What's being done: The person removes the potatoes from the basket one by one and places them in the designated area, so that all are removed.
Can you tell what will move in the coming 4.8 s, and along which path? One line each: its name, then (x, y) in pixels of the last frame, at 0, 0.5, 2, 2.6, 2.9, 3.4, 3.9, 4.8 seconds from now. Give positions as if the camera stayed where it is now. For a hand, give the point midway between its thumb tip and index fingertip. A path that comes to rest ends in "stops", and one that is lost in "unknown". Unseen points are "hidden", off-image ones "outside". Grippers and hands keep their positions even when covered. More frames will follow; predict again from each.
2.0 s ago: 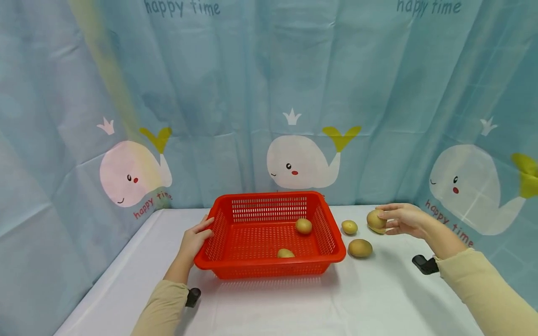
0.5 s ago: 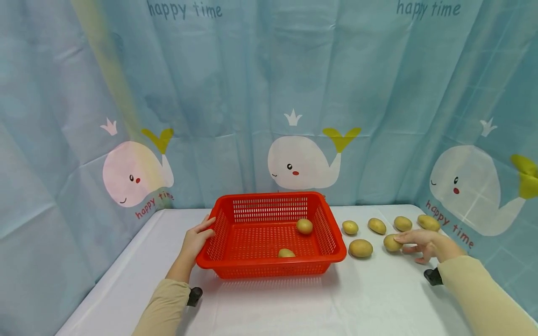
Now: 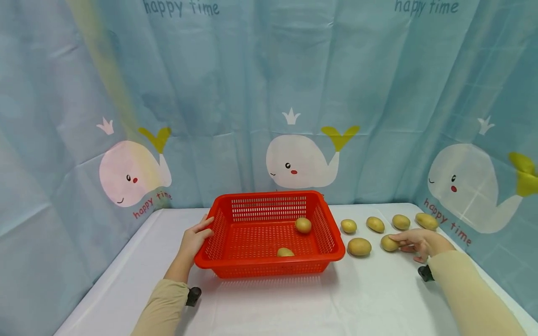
right hand: (391, 240) (393, 241) (364, 207) (329, 202) (313, 203) (284, 216) (276, 237) (275, 257)

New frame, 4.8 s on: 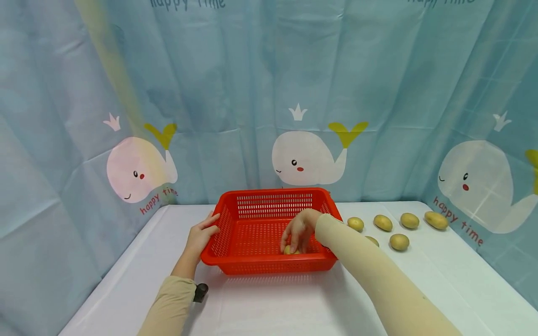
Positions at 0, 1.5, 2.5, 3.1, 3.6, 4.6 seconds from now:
oval yellow potato: (292, 250) (311, 220) (341, 216) (363, 215) (378, 217) (404, 217)
right hand: (281, 255) (303, 219) (336, 213) (357, 211) (374, 212) (401, 212)

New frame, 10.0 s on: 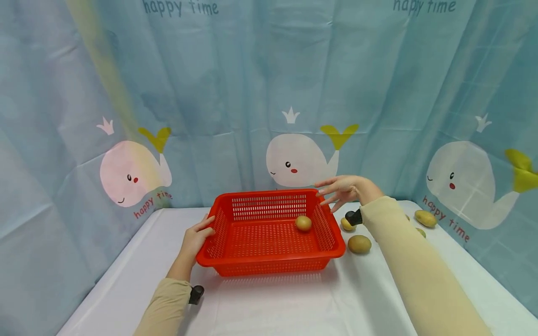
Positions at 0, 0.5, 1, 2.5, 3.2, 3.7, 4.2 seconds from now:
round yellow-brown potato: (303, 223) (303, 223) (304, 223) (301, 201) (321, 196) (339, 195) (354, 195)
right hand: (313, 190) (297, 205) (296, 215) (295, 203) (314, 195) (333, 195) (348, 194)

